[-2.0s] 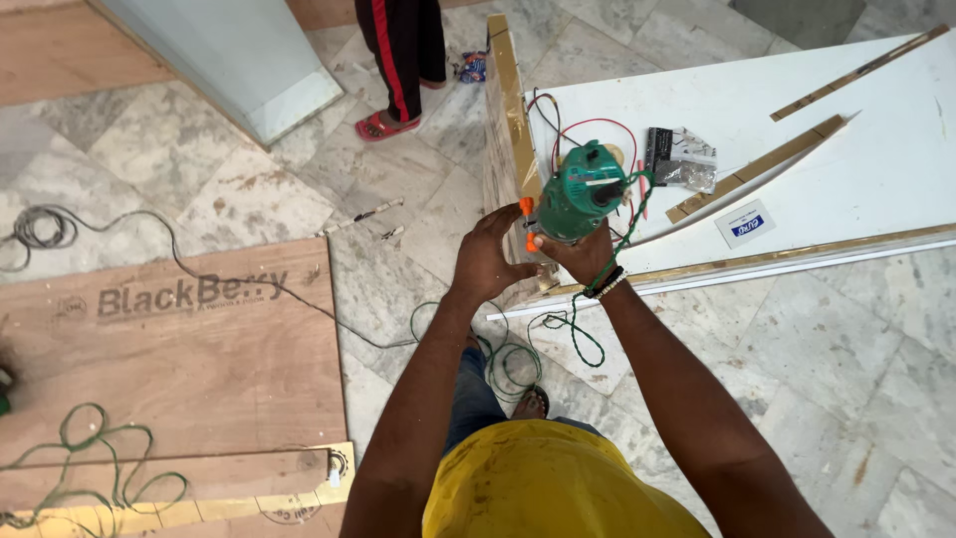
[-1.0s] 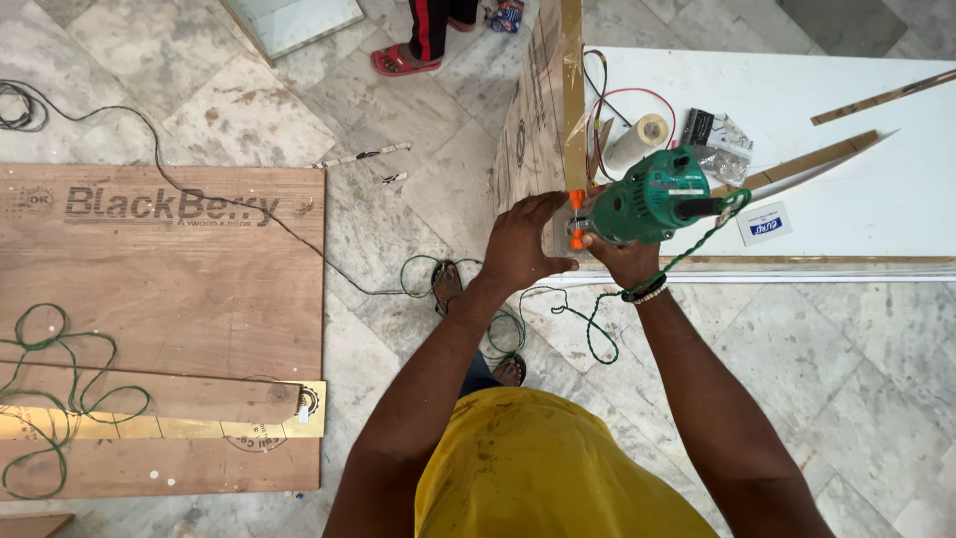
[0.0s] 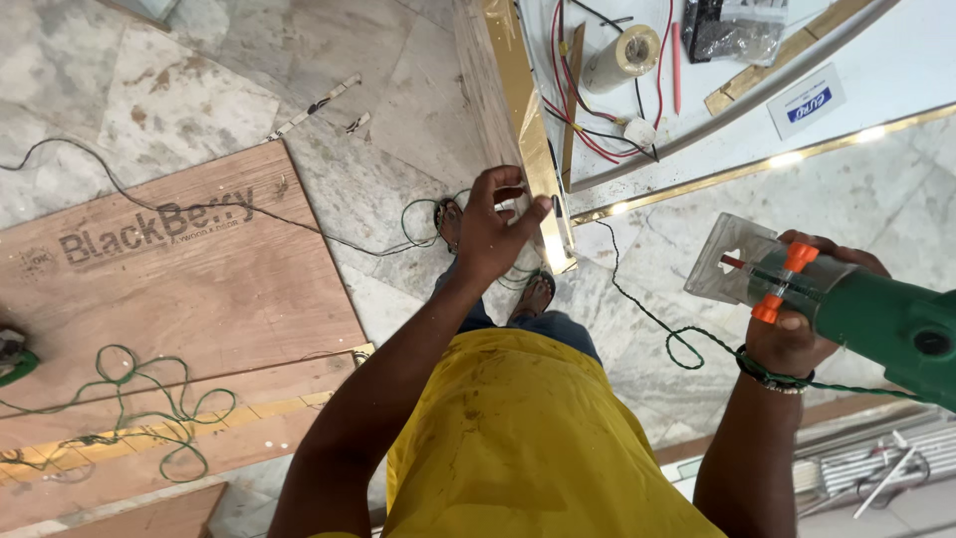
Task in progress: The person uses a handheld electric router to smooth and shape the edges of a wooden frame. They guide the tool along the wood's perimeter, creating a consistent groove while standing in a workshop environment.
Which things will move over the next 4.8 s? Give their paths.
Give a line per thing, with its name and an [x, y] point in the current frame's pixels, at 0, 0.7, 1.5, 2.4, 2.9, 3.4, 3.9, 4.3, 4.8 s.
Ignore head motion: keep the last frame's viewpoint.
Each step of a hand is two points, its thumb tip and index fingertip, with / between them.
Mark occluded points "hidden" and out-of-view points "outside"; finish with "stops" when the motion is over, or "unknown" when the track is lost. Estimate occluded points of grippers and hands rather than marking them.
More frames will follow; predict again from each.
green handheld electric router: [851, 305] [907, 264] [950, 281] [722, 255] [667, 233] [654, 234] [649, 245] [647, 244] [639, 178]
left hand: [546, 203]/[517, 174] [566, 241]/[537, 213] [554, 220]/[523, 177] [578, 316]/[532, 221] [558, 289]/[522, 196] [554, 287]/[519, 195] [561, 279]/[522, 192] [572, 270]/[528, 184] [568, 251]/[523, 170]
right hand: [782, 318]/[847, 253] [836, 287]/[881, 207] [861, 313]/[884, 228] [629, 309]/[651, 209] [579, 279]/[612, 188] [568, 278]/[603, 188] [568, 280]/[609, 192] [559, 280]/[600, 192] [569, 237]/[585, 162]

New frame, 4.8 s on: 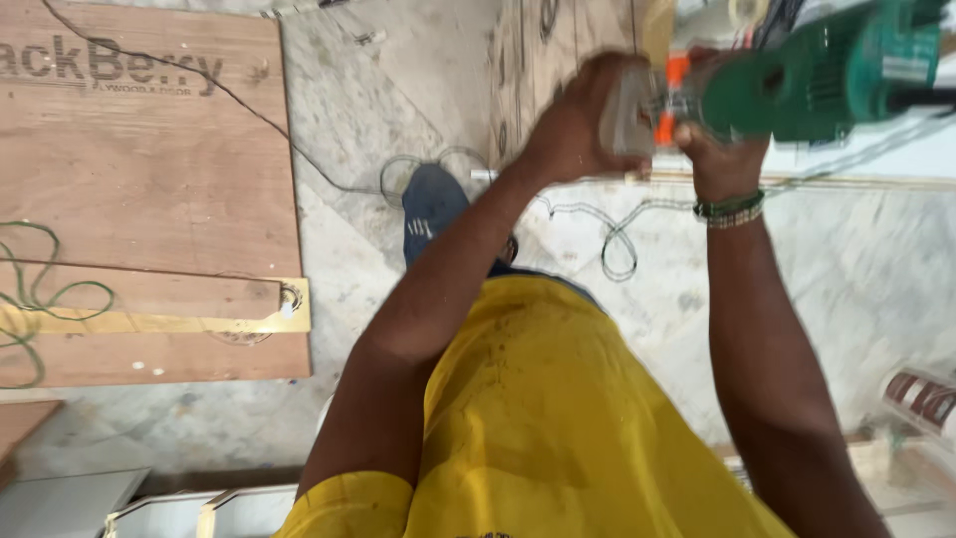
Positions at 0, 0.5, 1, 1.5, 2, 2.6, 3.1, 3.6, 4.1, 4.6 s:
green handheld electric router: [769, 90] [739, 84] [748, 69] [741, 65] [743, 61] [741, 52] [734, 47] [734, 40] [740, 30] [770, 18]
left hand: [643, 168]/[641, 58] [643, 159]/[638, 48] [645, 157]/[637, 40] [643, 156]/[637, 37] [644, 154]/[640, 31] [643, 147]/[640, 26] [639, 140]/[633, 20] [641, 134]/[636, 11] [642, 129]/[636, 3] [650, 117]/outside
right hand: [675, 135]/[711, 66] [654, 124]/[697, 64] [657, 111]/[699, 51] [656, 110]/[698, 49] [658, 107]/[695, 45] [657, 99]/[689, 43] [656, 92]/[694, 26] [654, 85]/[695, 20] [657, 76]/[698, 14] [669, 57]/outside

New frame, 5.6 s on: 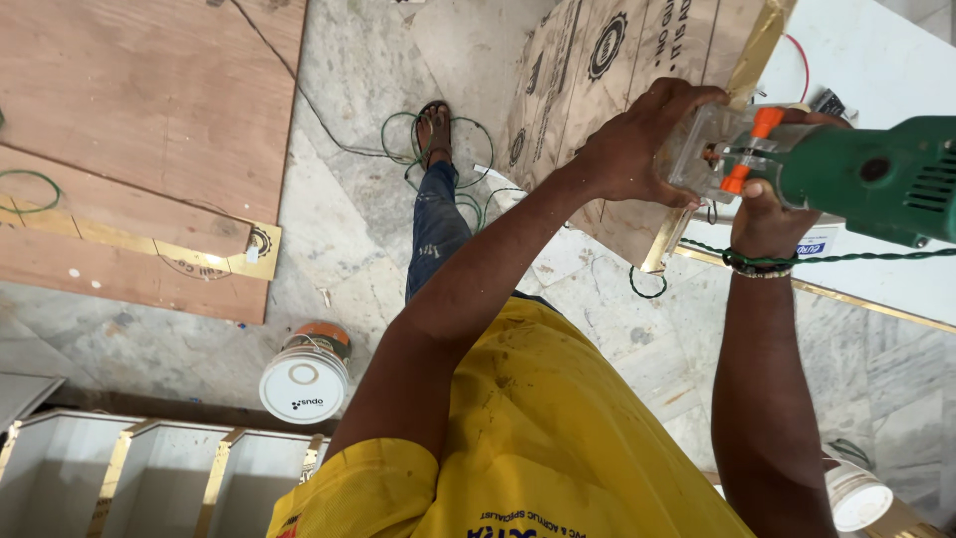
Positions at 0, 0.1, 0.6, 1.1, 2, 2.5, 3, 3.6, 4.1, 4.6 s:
green handheld electric router: [836, 169] [839, 169] [843, 167] [841, 165] [803, 164] [756, 152] [782, 143] [799, 200] [801, 142] [840, 57]
left hand: [689, 213]/[722, 92] [691, 212]/[722, 94] [690, 212]/[724, 90] [691, 211]/[725, 87] [675, 198]/[699, 80] [668, 192]/[703, 83] [681, 197]/[712, 80] [683, 230]/[721, 122] [686, 198]/[726, 85] [706, 147]/[749, 15]
right hand: [750, 188]/[819, 122] [751, 187]/[826, 120] [755, 181]/[831, 121] [754, 182]/[831, 117] [729, 168]/[748, 150] [721, 161]/[745, 146] [727, 166]/[774, 126] [708, 210]/[787, 150] [733, 173]/[794, 111] [755, 104]/[825, 46]

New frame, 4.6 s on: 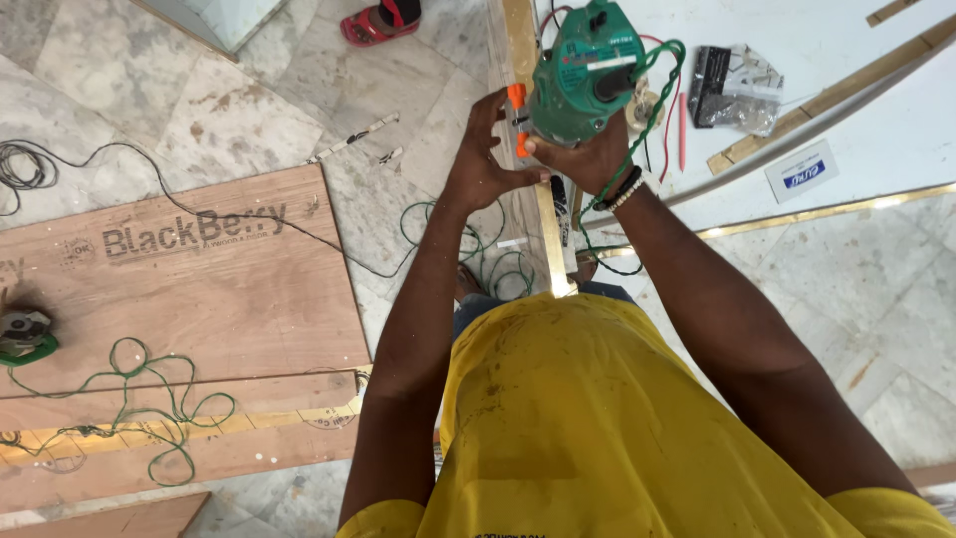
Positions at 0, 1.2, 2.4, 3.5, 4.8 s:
green handheld electric router: [580, 78] [617, 239] [903, 217] [847, 195] [580, 137]
left hand: [548, 180]/[510, 87] [556, 270]/[524, 190] [549, 172]/[524, 133] [546, 210]/[518, 173] [589, 166]/[533, 91]
right hand: [527, 149]/[551, 85] [547, 265]/[573, 194] [823, 238]/[870, 165] [769, 234]/[785, 163] [583, 145]/[574, 124]

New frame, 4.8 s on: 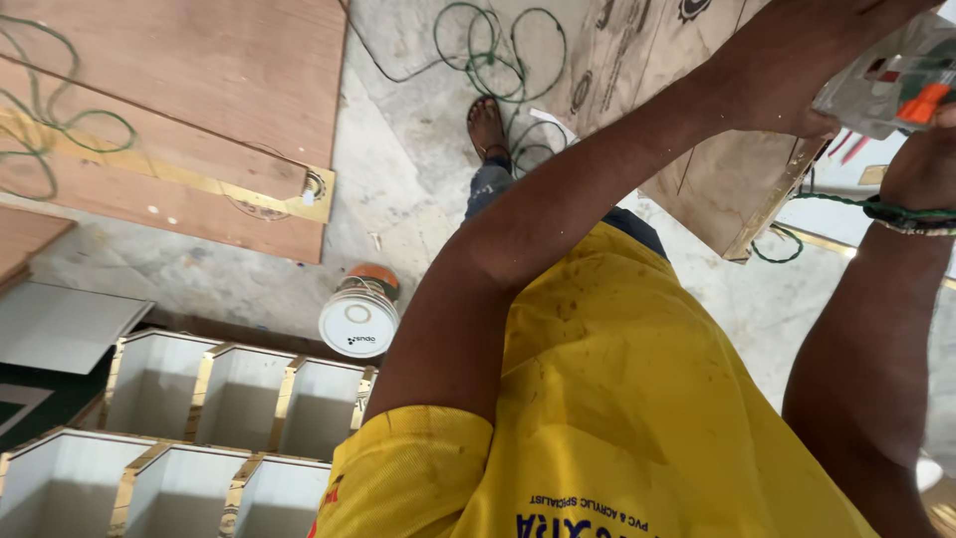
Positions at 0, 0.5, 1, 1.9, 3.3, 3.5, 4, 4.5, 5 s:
green handheld electric router: [911, 87] [923, 76] outside outside outside outside outside outside outside
right hand: [936, 108]/[922, 65] outside outside outside outside outside outside outside outside

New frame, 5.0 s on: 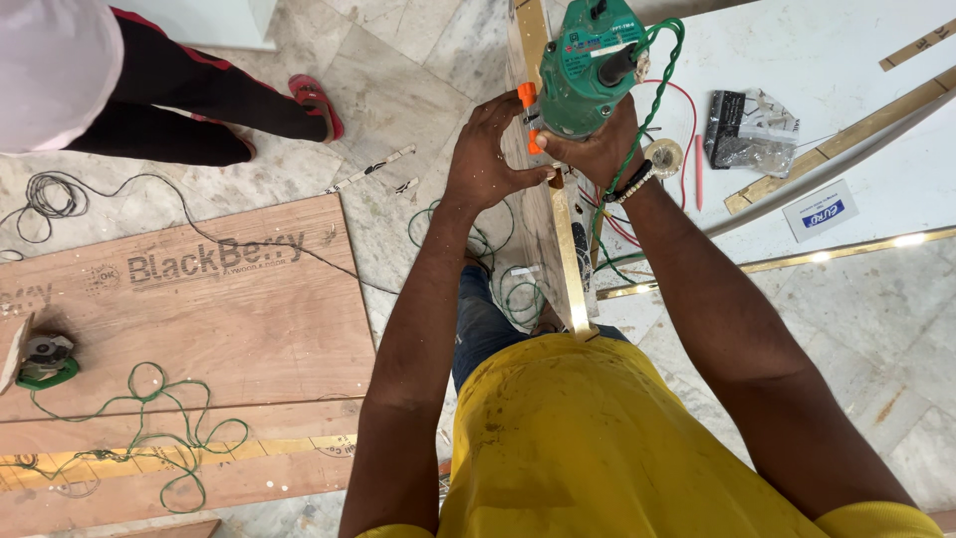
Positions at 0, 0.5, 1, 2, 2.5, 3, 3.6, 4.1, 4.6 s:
green handheld electric router: [587, 72] [585, 68] [584, 61] [583, 50] [581, 47] [581, 40] [580, 35] [579, 27] [583, 22]
left hand: [546, 178]/[525, 101] [547, 171]/[528, 96] [548, 167]/[527, 91] [546, 158]/[524, 82] [546, 152]/[525, 75] [546, 149]/[523, 71] [545, 144]/[523, 66] [543, 137]/[522, 60] [546, 131]/[519, 53]
right hand: [534, 143]/[554, 91] [533, 137]/[554, 82] [535, 133]/[552, 82] [532, 122]/[554, 65] [532, 117]/[553, 62] [532, 109]/[551, 56] [532, 103]/[549, 50] [529, 97]/[548, 43] [530, 90]/[546, 28]

